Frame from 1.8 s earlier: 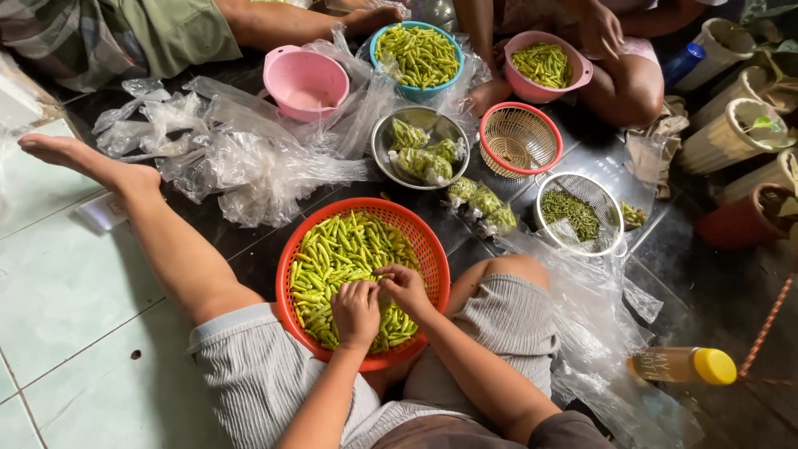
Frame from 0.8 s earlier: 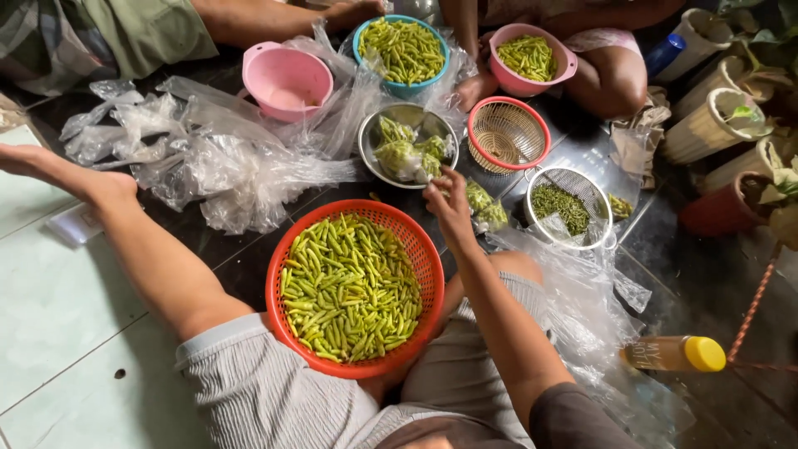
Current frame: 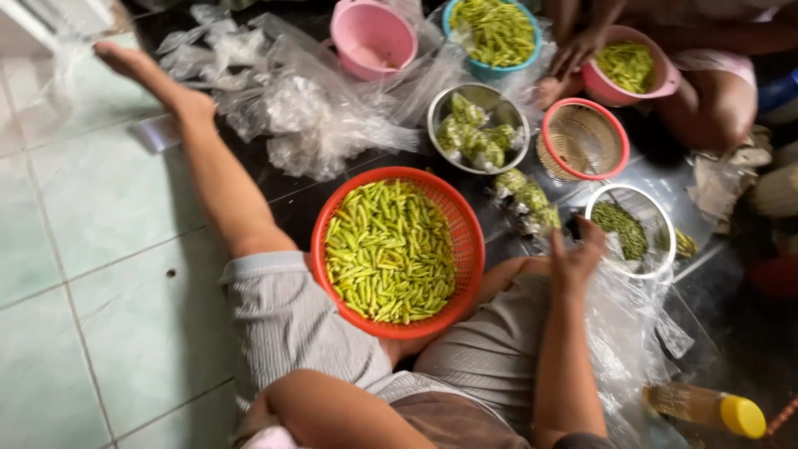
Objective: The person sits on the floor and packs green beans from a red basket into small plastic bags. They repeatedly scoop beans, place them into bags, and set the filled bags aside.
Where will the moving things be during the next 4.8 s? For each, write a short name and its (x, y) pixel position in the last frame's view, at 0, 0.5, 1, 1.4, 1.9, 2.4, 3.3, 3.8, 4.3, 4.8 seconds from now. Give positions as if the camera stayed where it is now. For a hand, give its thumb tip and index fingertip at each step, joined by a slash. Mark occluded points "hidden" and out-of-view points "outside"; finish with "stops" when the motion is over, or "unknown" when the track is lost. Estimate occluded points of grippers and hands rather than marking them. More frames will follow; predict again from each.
small clear plastic bag: hidden (596, 286) (555, 218) (359, 235) (356, 208) (367, 219) (365, 242) (373, 246) (396, 239) (393, 261)
left hand: (173, 17)/(114, 70) (177, 91)/(107, 51) (183, 25)/(106, 64) (159, 109)/(155, 109) (377, 245)/(376, 240) (394, 262)/(393, 265) (409, 278)/(412, 274) (410, 279)/(409, 273) (406, 280)/(404, 281) (413, 285)/(413, 282)
right hand: (553, 227)/(578, 219) (585, 288)/(606, 287) (541, 262)/(555, 248) (405, 293)/(407, 286) (427, 271)/(430, 249) (403, 260)/(407, 263) (413, 257)/(417, 249) (409, 263)/(414, 255) (410, 266)/(408, 252) (415, 266)/(412, 250)

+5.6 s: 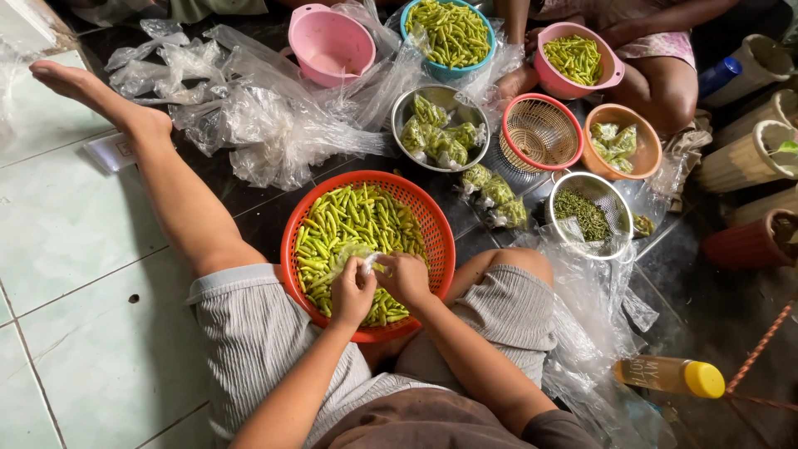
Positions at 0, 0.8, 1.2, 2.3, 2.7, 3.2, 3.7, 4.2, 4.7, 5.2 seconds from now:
small clear plastic bag: (359, 262) (379, 263) (350, 244) (328, 229) (366, 249) (360, 252) (374, 252) (343, 236) (351, 239) (367, 245)
left hand: (372, 273)/(368, 273) (368, 279)/(373, 278) (351, 265)/(352, 263) (337, 246)/(337, 246) (371, 266)/(373, 263) (379, 272)/(381, 268) (377, 271)/(376, 271) (350, 254)/(346, 254) (360, 255)/(357, 255) (374, 264)/(370, 264)
right hand: (371, 272)/(374, 261) (394, 262)/(386, 254) (387, 303)/(403, 248) (379, 280)/(373, 270) (397, 251)/(399, 241) (374, 259)/(371, 238) (382, 261)/(392, 243) (367, 302)/(362, 269) (381, 291)/(374, 277) (399, 265)/(398, 247)

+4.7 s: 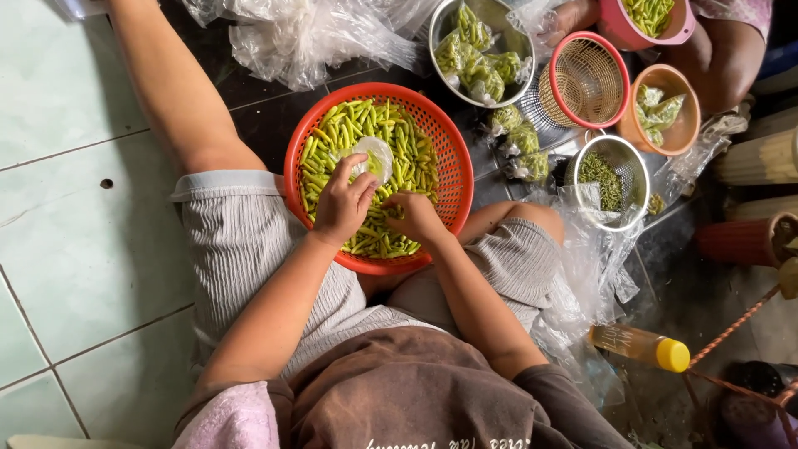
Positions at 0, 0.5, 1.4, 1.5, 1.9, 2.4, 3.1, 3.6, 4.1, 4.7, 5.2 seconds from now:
small clear plastic bag: (369, 161) (383, 171) (378, 172) (381, 169) (359, 154) (381, 166) (375, 172) (374, 169) (362, 160) (362, 159) (376, 167)
green bean pod: hidden (425, 185) (394, 175) (389, 173) (367, 159) (388, 170) hidden hidden hidden hidden hidden
left hand: (376, 181)/(373, 180) (387, 193)/(383, 192) (388, 198)/(387, 197) (384, 191)/(383, 191) (364, 177)/(362, 178) (382, 189)/(381, 186) (388, 195)/(383, 195) (384, 193)/(385, 192) (369, 181)/(369, 180) (367, 179)/(366, 177) (382, 189)/(380, 186)
right hand: (387, 223)/(381, 207) (419, 200)/(420, 180) (398, 178)/(389, 158) (402, 165)/(398, 151) (396, 153)/(401, 123) (409, 165)/(405, 153) (395, 182)/(387, 166) (385, 175)/(386, 165) (396, 153)/(393, 145) (380, 196)/(384, 175) (419, 175)/(417, 168)

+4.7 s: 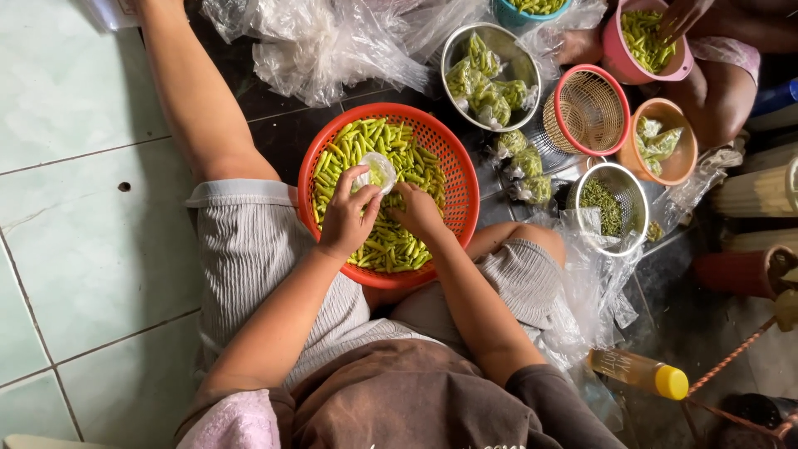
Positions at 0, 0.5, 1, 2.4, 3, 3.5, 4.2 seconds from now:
small clear plastic bag: (374, 175) (387, 183) (380, 181) (385, 180) (385, 186) stops
left hand: (378, 194)/(377, 193) (391, 205)/(389, 202) (388, 205)/(386, 203) (389, 198)/(387, 192) (381, 206)/(388, 197) (384, 208)/(389, 202) (383, 209)/(390, 205)
right hand: (387, 212)/(393, 191) (429, 192)/(427, 186) (395, 192)/(393, 173) (395, 230)/(399, 199) (421, 213)/(414, 198) (402, 200)/(396, 169) (393, 190)/(395, 177)

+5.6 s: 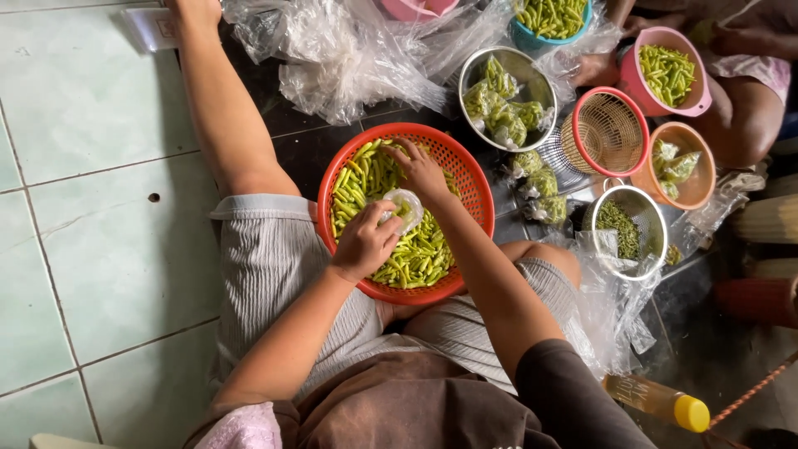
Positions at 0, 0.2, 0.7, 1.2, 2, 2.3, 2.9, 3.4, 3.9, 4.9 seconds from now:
small clear plastic bag: (401, 210) (389, 201) (378, 195) (399, 207) (401, 206) (399, 203) (397, 206) stops
left hand: (396, 227)/(398, 221) (386, 218)/(388, 217) (377, 212)/(380, 210) (397, 220)/(399, 220) (403, 227)/(404, 221) (401, 227)/(403, 221) (402, 228)/(406, 224) (401, 231)/(405, 224) (399, 228)/(402, 223) (396, 220)/(400, 218)
right hand: (402, 176)/(385, 146) (405, 195)/(398, 175) (370, 201)/(361, 167) (409, 228)/(410, 219) (422, 209)/(425, 195) (411, 213)/(408, 201) (407, 204)/(402, 196) (405, 201)/(398, 192) (414, 191)/(406, 171) (418, 232)/(418, 219)

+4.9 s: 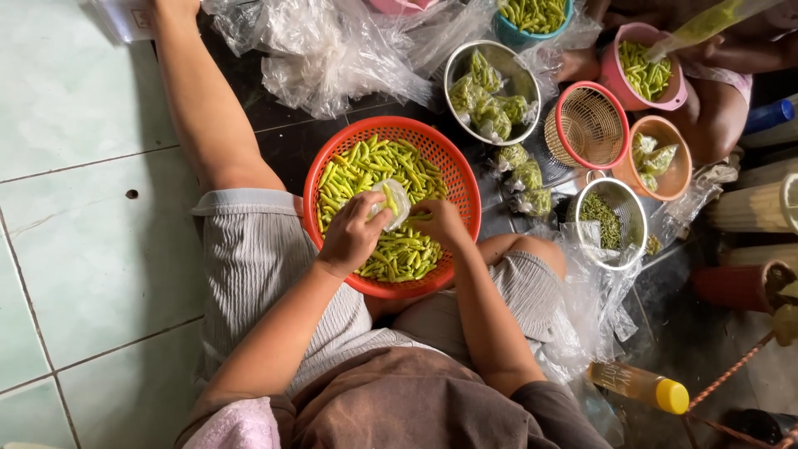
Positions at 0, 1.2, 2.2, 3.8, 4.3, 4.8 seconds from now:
small clear plastic bag: (390, 203) (385, 205) (423, 222) (438, 232) stops
left hand: (384, 214)/(389, 212) (390, 232)/(399, 222) (430, 254)/(430, 233) (169, 60)/outside outside outside
right hand: (406, 226)/(407, 214) (398, 217)/(386, 207) (435, 200)/(429, 196) (464, 194)/(459, 206) stops

